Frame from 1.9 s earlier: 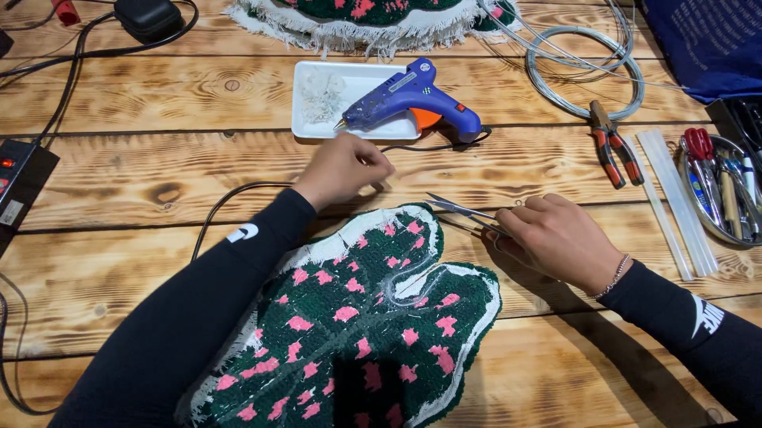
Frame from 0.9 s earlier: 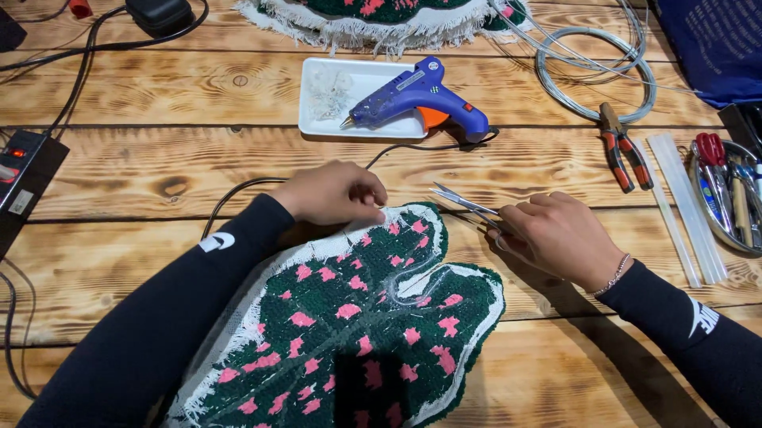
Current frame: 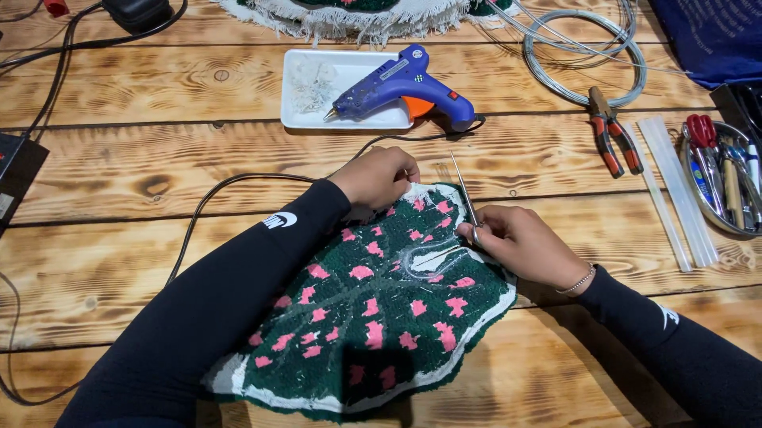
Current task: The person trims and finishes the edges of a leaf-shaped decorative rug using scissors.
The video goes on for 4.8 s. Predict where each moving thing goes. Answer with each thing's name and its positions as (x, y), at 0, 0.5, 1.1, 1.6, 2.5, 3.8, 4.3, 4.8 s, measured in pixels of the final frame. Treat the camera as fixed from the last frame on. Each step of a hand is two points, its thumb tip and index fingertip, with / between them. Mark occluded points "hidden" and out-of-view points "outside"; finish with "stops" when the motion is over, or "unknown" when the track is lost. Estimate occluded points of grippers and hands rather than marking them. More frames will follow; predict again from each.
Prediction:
green and pink leaf-shaped rug: (355, 295) (333, 285) (330, 283) stops
metal scissors: (469, 208) (489, 214) (489, 221) (483, 218) (482, 217) (486, 210) (485, 207) (482, 203)
left hand: (405, 183)/(411, 181) (446, 219)/(434, 195) (436, 190)/(429, 190) (434, 206)/(429, 197) (427, 210)/(425, 204) (428, 191)/(424, 190) stops
right hand: (462, 231)/(479, 247) (491, 247)/(507, 243) (517, 247)/(522, 231) (519, 242)/(523, 226) (512, 240)/(515, 225) (523, 226)/(518, 215) (512, 233)/(510, 215) (519, 226)/(513, 205)

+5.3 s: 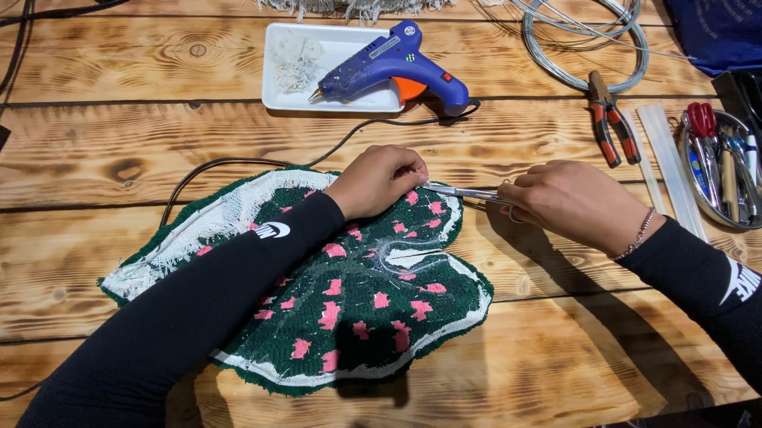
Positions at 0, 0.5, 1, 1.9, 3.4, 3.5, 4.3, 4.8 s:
metal scissors: (476, 194) (476, 199) (475, 200) (471, 200) (482, 196) (484, 193) (500, 191) (507, 188)
white fabric scrap: hidden hidden hidden (422, 181) (354, 85) (314, 72) hidden hidden
left hand: (422, 179)/(418, 179) (422, 177)/(419, 177) (424, 175)/(420, 176) (424, 173)/(420, 174) (348, 82)/(352, 83) (317, 59)/(318, 58) (430, 211)/(435, 201) (417, 167)/(411, 161)
right hand: (513, 213)/(503, 196) (505, 228)/(499, 209) (501, 222)/(500, 209) (491, 226)/(496, 211) (503, 224)/(507, 211) (500, 223)/(508, 210) (521, 224)/(526, 200) (523, 221)/(530, 200)

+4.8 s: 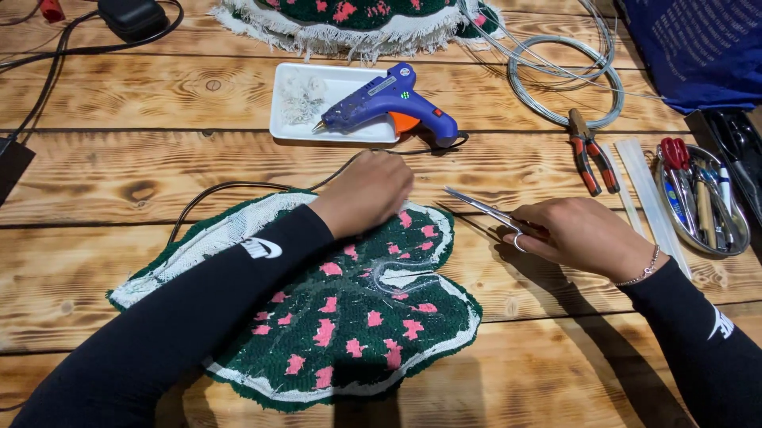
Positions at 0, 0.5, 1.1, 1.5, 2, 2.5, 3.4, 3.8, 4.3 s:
metal scissors: (492, 213) (483, 213) (494, 221) (500, 242) (488, 253) (482, 249) (493, 251) stops
left hand: (408, 192)/(403, 187) (306, 89)/(301, 98) (420, 180)/(421, 173) (435, 225)/(436, 218) (431, 215)/(436, 209) (430, 214)/(437, 210) (434, 223)/(439, 218) (445, 219)/(441, 217) (439, 209)/(436, 207)
right hand: (507, 244)/(513, 225) (501, 242)/(505, 227) (505, 254)/(517, 238) (511, 275)/(518, 254) (503, 286)/(510, 271) (494, 281)/(499, 268) (514, 287)/(518, 265) (500, 283)/(514, 277) (506, 287)/(516, 274)

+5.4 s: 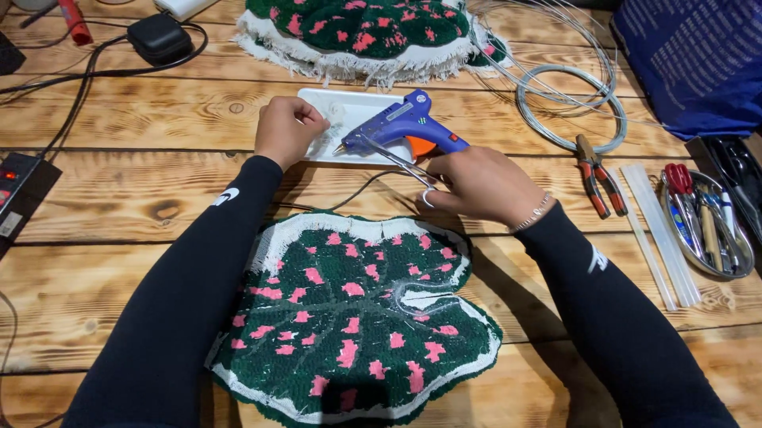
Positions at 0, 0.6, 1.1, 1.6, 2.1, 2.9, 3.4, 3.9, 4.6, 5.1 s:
green and pink leaf-shaped rug: (335, 311) (335, 311) (335, 311) (331, 323) (328, 328) stops
metal scissors: (402, 164) (382, 143) (419, 172) (440, 225) (489, 249) (489, 274) (485, 275) (492, 275) (480, 274) (482, 271)
left hand: (325, 123)/(316, 127) (323, 112)/(317, 111) (332, 126)/(313, 133) (359, 237)/(361, 227) (433, 261)/(428, 257) (432, 249)/(427, 244) (429, 249)/(426, 245) (429, 264)/(428, 259) (437, 244)/(430, 242) (434, 244)/(423, 244)
right hand: (426, 200)/(438, 185) (401, 170)/(416, 160) (432, 204)/(443, 197) (448, 250)/(452, 252) (505, 284)/(504, 266) (515, 297)/(515, 286) (520, 302)/(520, 287) (525, 307)/(527, 291) (510, 301)/(515, 290) (513, 303)/(520, 288)

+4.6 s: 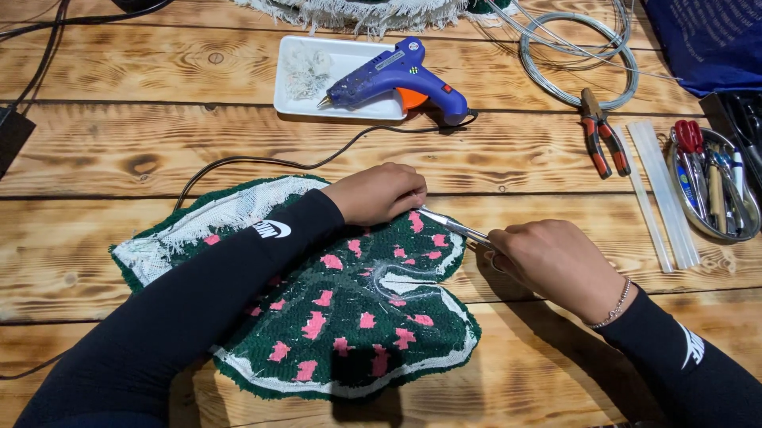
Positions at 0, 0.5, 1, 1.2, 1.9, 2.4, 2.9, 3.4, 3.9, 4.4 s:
metal scissors: (467, 232) (468, 228) (470, 222) (473, 214) (469, 212) (469, 210) (468, 215) (462, 217) stops
right hand: (496, 259)/(502, 248) (498, 261)/(506, 245) (501, 244)/(503, 231) (506, 230)/(504, 219) (499, 235)/(494, 217) (502, 221)/(499, 211) (502, 237)/(493, 223) (496, 239)/(496, 227) stops

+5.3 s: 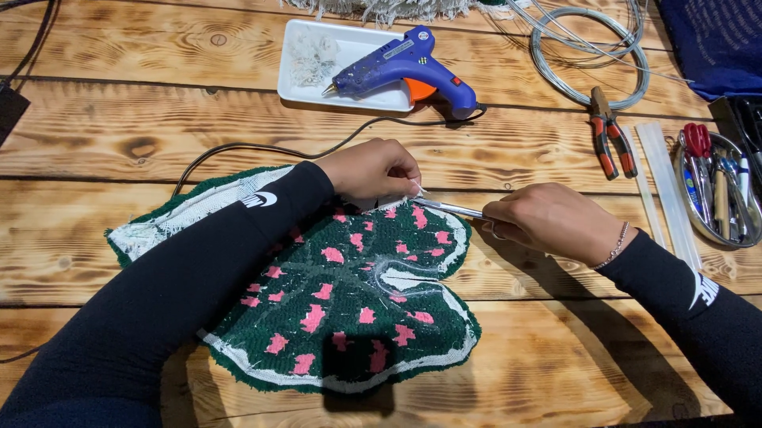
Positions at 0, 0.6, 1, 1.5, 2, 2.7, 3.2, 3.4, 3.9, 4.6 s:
metal scissors: (462, 212) (460, 211) (459, 214) (463, 212) (467, 198) (467, 193) (479, 207) (466, 216) (458, 212) (455, 218)
white frayed fabric scrap: (420, 190) (421, 189) (416, 187) (399, 176) (314, 36) hidden hidden hidden hidden hidden
left hand: (415, 192)/(410, 190) (415, 191)/(408, 192) (416, 190)/(408, 194) (401, 177)/(402, 182) (318, 32)/(312, 39) (361, 80)/(351, 77) (402, 199)/(395, 198) (401, 187)/(396, 189) (403, 209)/(397, 193) (394, 198)/(392, 193)
right hand: (493, 233)/(495, 222) (488, 232)/(477, 220) (485, 237)/(476, 221) (491, 239)/(483, 217) (489, 228)/(489, 207) (488, 222)/(487, 202) (499, 239)/(499, 215) (493, 244)/(492, 222) (488, 237)/(496, 221) (482, 247)/(490, 234)

